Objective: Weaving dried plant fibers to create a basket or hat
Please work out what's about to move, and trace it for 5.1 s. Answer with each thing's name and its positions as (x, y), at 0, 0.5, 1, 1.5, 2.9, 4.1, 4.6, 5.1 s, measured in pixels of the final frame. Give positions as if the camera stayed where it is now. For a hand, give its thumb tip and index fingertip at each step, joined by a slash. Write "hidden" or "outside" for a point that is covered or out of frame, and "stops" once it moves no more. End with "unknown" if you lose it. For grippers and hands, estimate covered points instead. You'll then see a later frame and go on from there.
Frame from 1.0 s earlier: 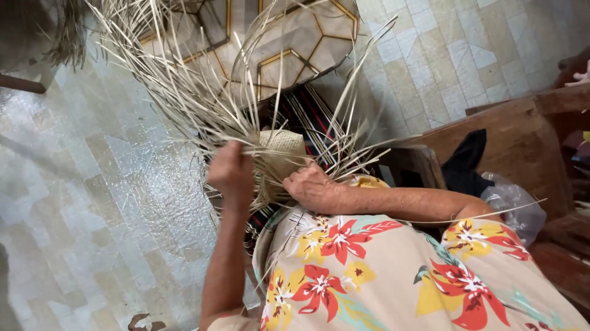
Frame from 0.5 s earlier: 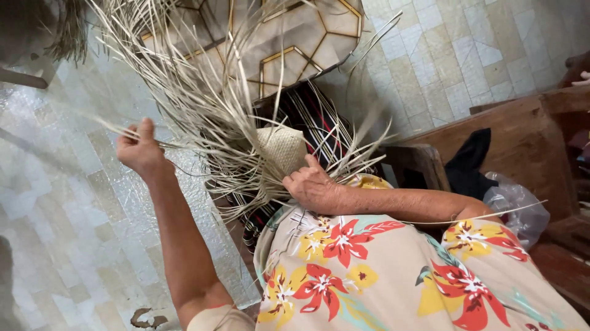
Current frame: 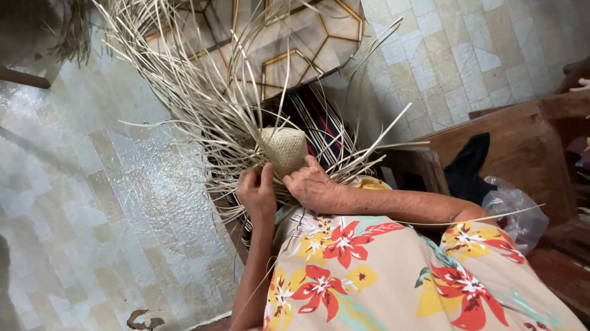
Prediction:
left hand: (267, 164)/(265, 170) (266, 158)/(261, 159) (260, 159)/(260, 162) (260, 158)/(260, 164) (257, 179)/(261, 179) (263, 177)/(265, 179) stops
right hand: (293, 188)/(292, 185) (270, 159)/(255, 153) (266, 156)/(258, 148) (264, 160)/(261, 159) (277, 182)/(279, 180) (285, 183)/(285, 184) (280, 180)/(270, 182) (264, 180)/(255, 177)

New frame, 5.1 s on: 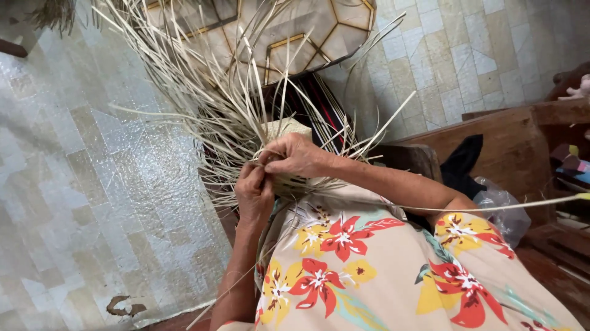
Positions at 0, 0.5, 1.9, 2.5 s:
left hand: (267, 166)/(271, 170) (265, 162)/(269, 178) (266, 159)/(268, 178) (266, 154)/(267, 173)
right hand: (268, 168)/(258, 165) (279, 183)/(287, 187) (286, 169)/(291, 171) (272, 172)/(268, 174)

